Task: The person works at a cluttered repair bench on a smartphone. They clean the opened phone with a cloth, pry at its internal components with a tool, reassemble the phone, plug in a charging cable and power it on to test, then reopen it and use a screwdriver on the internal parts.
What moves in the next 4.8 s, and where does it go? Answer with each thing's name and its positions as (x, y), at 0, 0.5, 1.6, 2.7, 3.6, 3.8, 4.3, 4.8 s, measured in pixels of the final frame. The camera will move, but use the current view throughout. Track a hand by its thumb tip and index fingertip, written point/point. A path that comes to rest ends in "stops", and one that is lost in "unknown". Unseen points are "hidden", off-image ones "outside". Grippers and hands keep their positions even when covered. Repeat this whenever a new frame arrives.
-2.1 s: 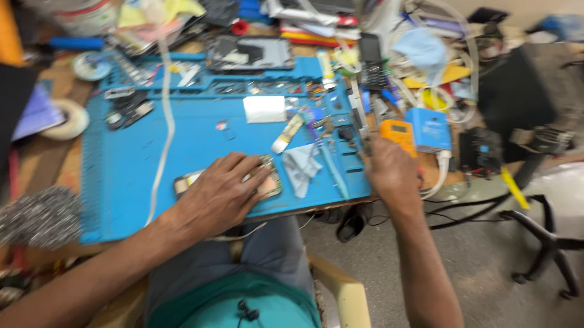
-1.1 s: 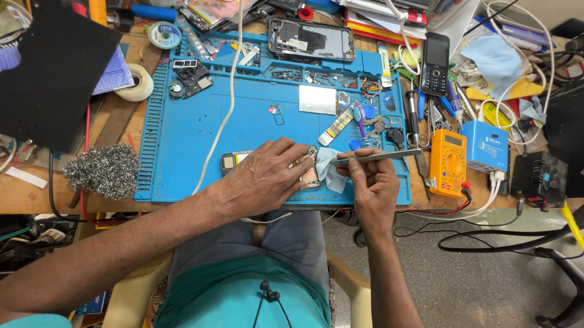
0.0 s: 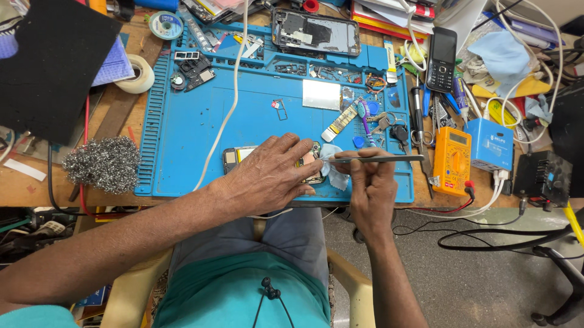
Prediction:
opened smartphone: (272, 166) (268, 165) (266, 168) (268, 167) (282, 163) (286, 171) (291, 176) (282, 202)
metal tweezers: (376, 159) (352, 162) (353, 152) (347, 164) (411, 164) (416, 167) (362, 180) (346, 160)
light blue cleaning cloth: (335, 167) (335, 167) (335, 167) (330, 162) (381, 146) stops
left hand: (309, 195)/(320, 165) (300, 192)/(307, 158) (295, 195)/(303, 161) (297, 193)/(307, 160) (295, 190)/(303, 136) (300, 204)/(305, 150) (306, 203)/(315, 140) (300, 188)/(308, 166)
right hand: (356, 161)/(363, 153) (333, 162)/(341, 155) (333, 159)/(339, 149) (335, 167)/(341, 157) (398, 172)/(411, 150) (395, 172)/(403, 155) (333, 192)/(328, 178) (326, 174)/(320, 167)

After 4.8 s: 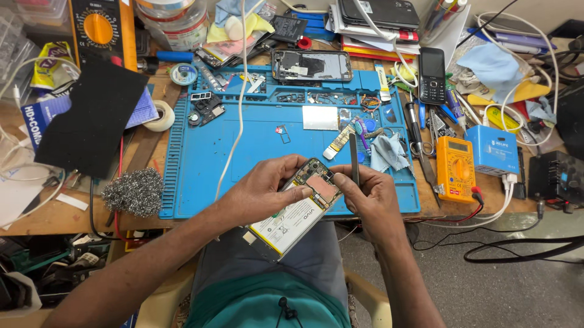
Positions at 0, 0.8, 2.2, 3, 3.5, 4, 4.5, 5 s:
metal tweezers: (354, 164) (348, 167) (340, 176) (316, 169) (332, 148) (331, 149) (332, 149) (339, 163)
left hand: (312, 192)/(318, 171) (308, 200)/(312, 177) (301, 187)/(308, 165) (301, 188)/(309, 166) (302, 189)/(310, 166) (301, 190)/(310, 168) (301, 190)/(310, 168) (299, 185)/(307, 164)
right hand: (336, 178)/(330, 172) (330, 180)/(328, 184) (331, 184)/(329, 149) (327, 172)/(319, 158) (322, 164)/(322, 160) (320, 168)/(318, 162) (319, 168)/(317, 162) (324, 181)/(326, 165)

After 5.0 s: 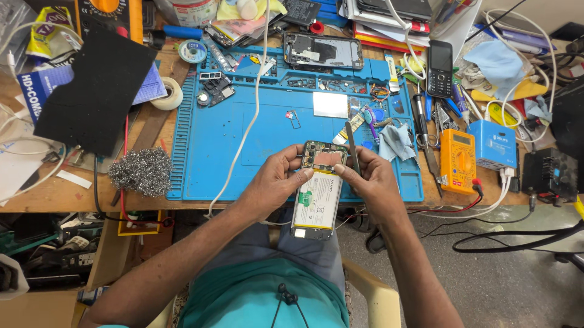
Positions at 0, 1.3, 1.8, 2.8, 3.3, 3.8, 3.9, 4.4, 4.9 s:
opened smartphone: (318, 190) (315, 192) (314, 166) (298, 159) stops
metal tweezers: (352, 150) (356, 148) (423, 114) hidden hidden hidden hidden hidden hidden
white charging cable: (256, 113) (256, 113) (256, 113) (85, 76) (185, 74) (174, 81) (175, 83) (208, 95) (208, 95)
hollow phone midframe: (323, 52) (323, 52) (323, 52) (323, 52) (329, 45) (327, 45) (329, 46) (315, 89) (299, 88)
black motherboard cover: (309, 50) (309, 50) (309, 50) (309, 50) (309, 50) (314, 41) (315, 42) (305, 84) (317, 91)
left hand: (313, 171)/(320, 151) (310, 161)/(317, 158) (290, 146)/(292, 135) (142, 117)/(119, 72) (215, 134)/(197, 85) (230, 116)/(220, 72) (241, 106)/(233, 62) (293, 85)/(298, 76) (283, 70)/(292, 73)
right hand: (337, 168)/(337, 153) (347, 165)/(353, 137) (389, 148)/(405, 127) (321, 186)/(319, 140) (356, 70)/(354, 62) (352, 70)/(357, 67) (355, 76)/(359, 71) (330, 109)/(338, 85) (327, 100)/(331, 99)

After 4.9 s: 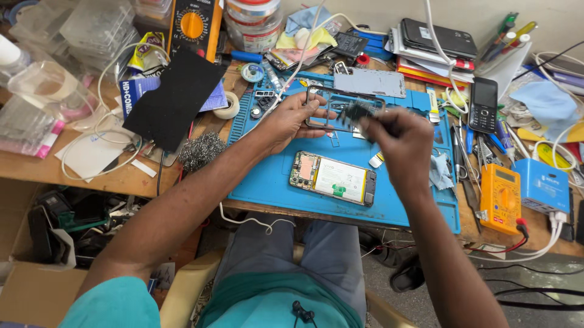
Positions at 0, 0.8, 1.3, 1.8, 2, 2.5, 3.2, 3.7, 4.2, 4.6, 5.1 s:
hollow phone midframe: (339, 111) (335, 115) (335, 115) (335, 115) (335, 115) (335, 115) (334, 115) (342, 122) (343, 155) (334, 178) (332, 178)
black motherboard cover: (357, 114) (308, 168) (337, 163) (315, 164) (312, 164) (309, 167) (318, 169) stops
left hand: (327, 94)/(334, 98) (295, 183)/(306, 148) (299, 156)/(303, 149) (296, 168)/(301, 149) (295, 172)/(301, 149) (294, 183)/(301, 157) (297, 186)/(306, 160) (293, 126)/(304, 101) (306, 147)/(310, 138) (291, 183)/(300, 147) (291, 192)/(301, 155)
right hand: (365, 123)/(368, 122) (329, 188)/(311, 173) (332, 159)/(330, 137) (315, 171)/(317, 151) (311, 173)/(315, 153) (311, 172)/(316, 157) (353, 137)/(351, 125) (368, 152)/(368, 146) (360, 188)/(372, 134) (349, 217)/(351, 158) (348, 209)/(343, 163)

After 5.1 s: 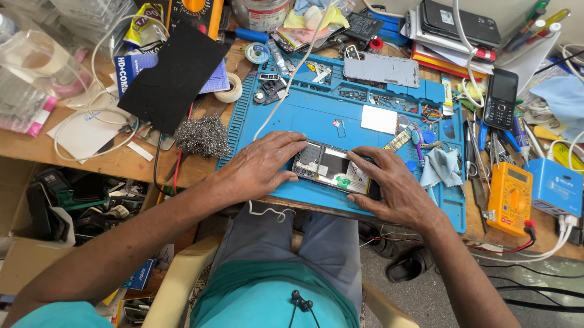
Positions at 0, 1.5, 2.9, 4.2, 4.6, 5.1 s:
opened smartphone: (336, 169) (348, 162) (369, 159) (374, 126) (378, 141) (379, 160)
hollow phone midframe: (336, 169) (348, 162) (370, 157) (373, 126) (378, 141) (380, 157)
black motherboard cover: (319, 161) (340, 143) hidden (386, 101) hidden hidden
left hand: (293, 181)/(305, 143) (299, 135)/(332, 107) (366, 142)/(376, 136) (349, 148)/(358, 149) (357, 141)/(359, 158) (373, 157)/(378, 144)
right hand: (351, 201)/(349, 153) (344, 216)/(378, 159) (405, 156)/(407, 142) (384, 149)/(379, 143) (391, 173)/(396, 156) (397, 168)/(402, 147)

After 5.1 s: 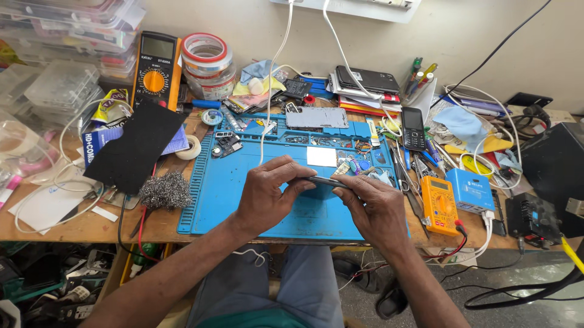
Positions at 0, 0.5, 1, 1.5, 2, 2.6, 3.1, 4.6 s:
opened smartphone: (319, 187) (317, 182) (304, 197) (319, 198) (325, 199) (326, 184) (309, 179) (321, 202)
hollow phone midframe: (319, 184) (317, 180) (304, 194) (319, 195) (326, 197) (328, 181) (309, 179) (321, 202)
left hand: (312, 184)/(313, 173) (304, 179)/(306, 167) (292, 193)/(296, 185) (304, 194)/(307, 184) (306, 193)/(307, 185) (318, 179)/(325, 162) (292, 162)/(293, 150) (308, 245)/(307, 216)
right hand: (335, 191)/(335, 173) (330, 190)/(337, 166) (312, 201)/(316, 188) (333, 201)/(335, 189) (343, 206)/(348, 192) (338, 188)/(343, 166) (321, 189)/(330, 163) (340, 237)/(347, 221)

